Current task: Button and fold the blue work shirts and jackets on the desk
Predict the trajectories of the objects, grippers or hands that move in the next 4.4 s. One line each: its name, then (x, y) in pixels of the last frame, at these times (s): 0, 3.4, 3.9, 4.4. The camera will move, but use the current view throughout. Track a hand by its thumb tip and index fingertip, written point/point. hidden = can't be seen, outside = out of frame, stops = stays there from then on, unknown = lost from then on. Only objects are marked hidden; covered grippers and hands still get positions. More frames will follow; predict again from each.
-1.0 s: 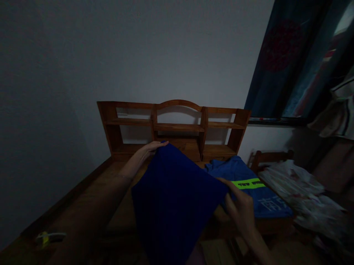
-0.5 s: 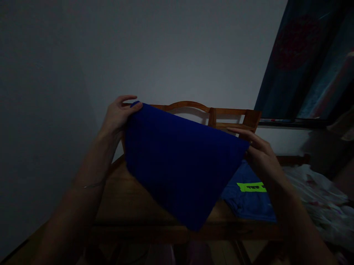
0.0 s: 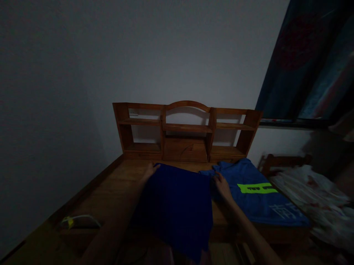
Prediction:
dark blue folded garment: (177, 208) (232, 200) (250, 195) (260, 191)
left hand: (163, 164)/(158, 164) (194, 145)/(205, 144) unknown

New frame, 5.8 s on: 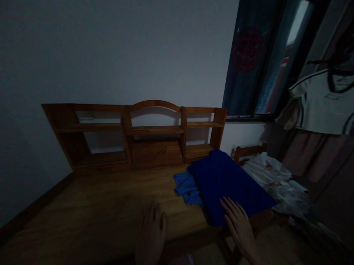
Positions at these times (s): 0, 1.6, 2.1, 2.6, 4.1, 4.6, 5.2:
dark blue folded garment: (228, 187) (233, 184) (242, 177) (240, 182) stops
blue work shirt with neon stripes: (187, 188) hidden hidden (142, 198) (163, 205) (145, 221) (132, 246)
right hand: (227, 217)/(223, 202) (226, 215)/(224, 203) (263, 179)/(255, 181) (230, 195)/(239, 180) (231, 168)/(235, 165) (181, 193)/(181, 187) (225, 219)/(220, 213)

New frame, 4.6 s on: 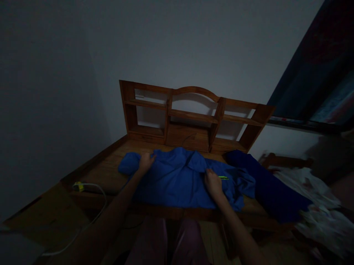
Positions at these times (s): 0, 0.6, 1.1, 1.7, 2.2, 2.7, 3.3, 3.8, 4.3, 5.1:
blue work shirt with neon stripes: (183, 180) (186, 192) (185, 197) (185, 198) (183, 192) (182, 180) stops
left hand: (156, 155)/(154, 153) (128, 188)/(130, 186) (157, 214)/(160, 215) (191, 171)/(189, 165) (185, 157)/(185, 155) (182, 146)/(181, 147) (186, 157)/(187, 151) (185, 159)/(184, 158) (184, 161)/(183, 160) (185, 157)/(184, 159)
right hand: (208, 173)/(207, 169) (248, 206)/(243, 200) (232, 229)/(226, 221) (223, 220)/(217, 215) (208, 187)/(203, 185) (199, 165)/(203, 169) (189, 153)/(188, 154) (188, 156)/(187, 154) (186, 158)/(186, 157) (188, 158)/(188, 161)

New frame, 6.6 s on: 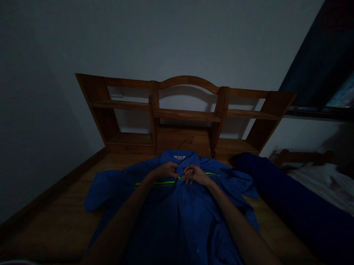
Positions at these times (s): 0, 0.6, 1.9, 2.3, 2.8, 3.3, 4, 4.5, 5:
left hand: (180, 176)/(180, 174) (179, 179)/(181, 176) (183, 176)/(185, 174) (182, 175)/(183, 175) (182, 175)/(185, 173) (183, 175)/(185, 173) (184, 170)/(182, 170) (187, 170)/(188, 168) (168, 203)/(173, 190)
right hand: (184, 178)/(185, 172) (184, 177)/(184, 172) (187, 171)/(185, 170) (188, 169)/(187, 170) (188, 168)/(187, 169) (188, 168)/(187, 169) (189, 167)/(187, 168) (187, 175)/(188, 171) (194, 160)/(197, 158)

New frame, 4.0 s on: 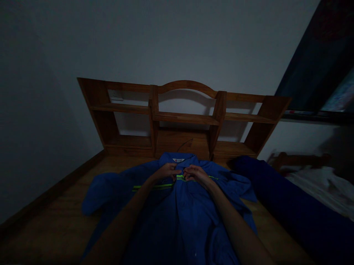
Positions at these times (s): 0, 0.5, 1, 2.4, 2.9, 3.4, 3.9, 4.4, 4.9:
left hand: (182, 173)/(180, 172) (185, 173)/(186, 170) (166, 207)/(171, 193) (184, 180)/(180, 179) (182, 185)/(174, 185) (180, 186)/(175, 185) (183, 182)/(180, 177) (182, 183)/(179, 179) (184, 181)/(179, 180)
right hand: (187, 170)/(185, 171) (185, 178)/(187, 174) (192, 163)/(196, 161) (194, 174)/(200, 162) (190, 181)/(185, 179) (184, 185)/(183, 184) (186, 180)/(185, 179) stops

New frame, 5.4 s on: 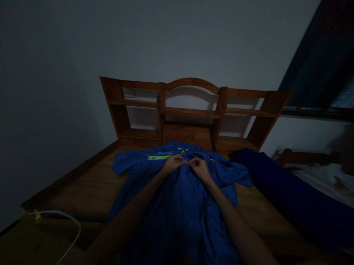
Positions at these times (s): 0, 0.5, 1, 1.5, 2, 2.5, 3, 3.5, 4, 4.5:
blue work shirt with neon stripes: (180, 196) (179, 196) (179, 195) (180, 196) (179, 196) (180, 197) (180, 197) (179, 206) stops
left hand: (188, 162)/(184, 161) (188, 165)/(186, 161) (188, 164)/(188, 162) (184, 163)/(185, 162) (183, 165)/(183, 163) (184, 160)/(185, 157) (185, 164)/(181, 158) (185, 187)/(185, 187) (183, 185)/(183, 186) (184, 184)/(183, 185)
right hand: (190, 162)/(190, 164) (189, 164)/(189, 165) (191, 162)/(190, 165) (197, 159)/(192, 161) (197, 159)/(192, 162) (197, 159)/(192, 162) (196, 160)/(192, 164) (188, 181)/(185, 183) (189, 190)/(190, 187) (189, 192)/(189, 186)

